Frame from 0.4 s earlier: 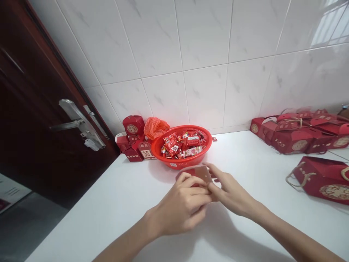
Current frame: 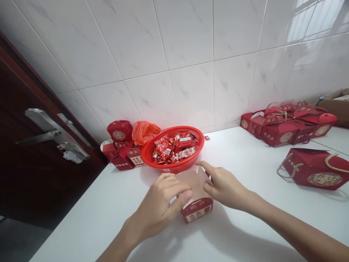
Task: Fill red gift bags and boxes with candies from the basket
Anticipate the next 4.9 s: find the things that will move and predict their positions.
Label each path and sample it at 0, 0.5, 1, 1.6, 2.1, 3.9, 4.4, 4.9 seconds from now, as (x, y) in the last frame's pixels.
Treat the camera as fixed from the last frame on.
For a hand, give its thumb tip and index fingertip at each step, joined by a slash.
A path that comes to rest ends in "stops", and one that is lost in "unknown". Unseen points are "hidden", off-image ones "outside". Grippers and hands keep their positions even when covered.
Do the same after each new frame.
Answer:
small red gift box: (195, 198) (193, 201) (192, 202) (187, 197) stops
left hand: (191, 191)/(194, 198) (180, 208)/(181, 173) (191, 225)/(186, 181) (164, 142)/(165, 139) (182, 143)/(178, 136) (173, 138)/(174, 137) (180, 145)/(181, 144) (174, 129)/(173, 132)
right hand: (208, 184)/(195, 168) (206, 183)/(197, 175) (201, 160)/(193, 159) (184, 145)/(183, 143) (184, 148)/(180, 139) unknown

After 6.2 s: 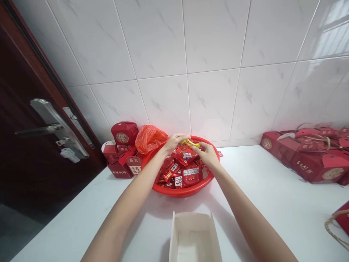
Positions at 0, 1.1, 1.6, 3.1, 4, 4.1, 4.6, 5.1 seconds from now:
yellow wrapped candy: (191, 144) (204, 143) (204, 144) (206, 144) (208, 144) (208, 143) (206, 143) (200, 146)
left hand: (192, 135)/(191, 140) (186, 153)/(184, 153) (177, 151)/(173, 149) (171, 144)/(170, 146) (200, 151)/(200, 150) (199, 151)/(199, 150) (186, 151)/(186, 148) (194, 146)/(191, 143)
right hand: (191, 145)/(191, 149) (202, 144)/(204, 141) (203, 140)/(203, 141) (204, 141)/(206, 141) (207, 140)/(209, 142) (207, 140)/(208, 142) (204, 140)/(206, 142) (195, 143)/(197, 143)

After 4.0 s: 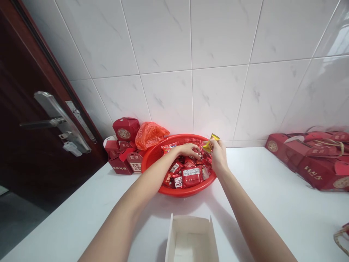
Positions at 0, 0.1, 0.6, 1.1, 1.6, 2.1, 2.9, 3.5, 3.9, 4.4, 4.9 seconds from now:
yellow wrapped candy: (211, 143) (211, 143) (208, 143) (203, 146) (204, 145) (212, 146) (213, 146) (209, 147) (212, 143) (211, 146) (209, 146)
dark red wrapped candy: hidden hidden (191, 148) (196, 144) (197, 142) (204, 143) (206, 141) (202, 142) (205, 140) (206, 141) (202, 142)
left hand: (202, 151)/(201, 149) (201, 151)/(201, 149) (188, 151)/(188, 147) (196, 145)/(193, 142) (195, 147)/(196, 138) (195, 153)/(193, 151) (190, 146)/(192, 141) (193, 138)/(193, 133) (196, 135)/(195, 140) (194, 140)/(196, 135) (197, 143)/(196, 136)
right hand: (210, 140)/(211, 142) (209, 140)/(211, 141) (206, 139)/(208, 142) (198, 142)/(199, 142) (199, 143)/(205, 140) (204, 141)/(207, 141) (202, 143)/(205, 141) (199, 143)/(201, 140) (201, 142)/(204, 139) (203, 139)/(205, 138) (199, 141)/(202, 138)

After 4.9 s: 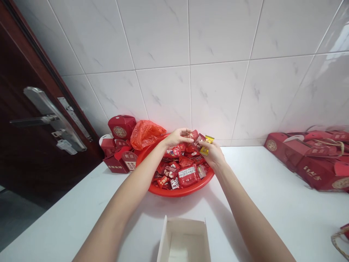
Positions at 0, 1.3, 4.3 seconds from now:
dark red wrapped candy: (200, 141) (201, 140) (208, 138)
right hand: (197, 141)/(200, 137) (196, 139)/(199, 137) (204, 136)/(206, 135)

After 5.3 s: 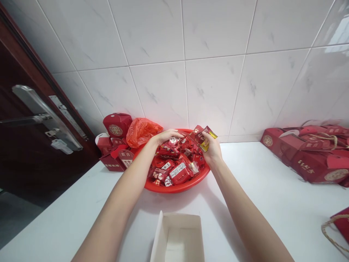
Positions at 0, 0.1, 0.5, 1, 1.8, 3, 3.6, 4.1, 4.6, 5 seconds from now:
small red gift box: (178, 239) (178, 239) (178, 239) (178, 239) (178, 239) (178, 239) (178, 239) (182, 257) outside outside
yellow wrapped candy: (208, 140) (208, 141) (208, 141) (208, 141) (206, 140) (205, 137) (231, 191) (188, 261) (197, 258) outside
dark red wrapped candy: (205, 134) (205, 134) (204, 134) (205, 134) (202, 135) (199, 129) (208, 178) outside hidden hidden
red candy packet: (197, 132) (198, 132) (197, 133) (197, 132) (195, 132) (188, 126) (182, 183) outside hidden hidden
red candy with round white logo: hidden hidden (178, 131) (179, 132) hidden (175, 137) (171, 254) outside outside outside
left hand: (185, 138)/(183, 138) (184, 136)/(183, 136) (183, 133)/(182, 134) (184, 138)/(183, 135) (188, 152)/(185, 151) (174, 143)/(178, 140) outside outside/(172, 251) outside/(183, 253) outside
right hand: (201, 132)/(202, 131) (201, 132)/(203, 132) (201, 132)/(202, 132) (201, 132)/(202, 132) (200, 132)/(202, 132) (196, 127)/(196, 127) (204, 185)/(194, 169) outside outside outside

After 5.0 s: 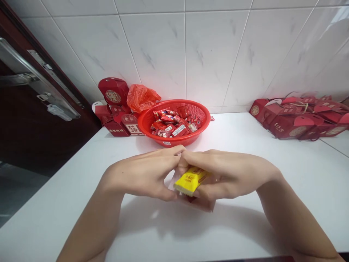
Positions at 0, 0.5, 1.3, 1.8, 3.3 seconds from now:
small red gift box: (195, 191) (200, 183) (202, 178) (198, 179) (197, 178)
yellow wrapped candy: (190, 181) (196, 179) (204, 177) hidden hidden
left hand: (180, 195)/(192, 175) (180, 195)/(200, 165) (196, 178)/(197, 161) (212, 181)/(199, 173) (204, 166)/(199, 157)

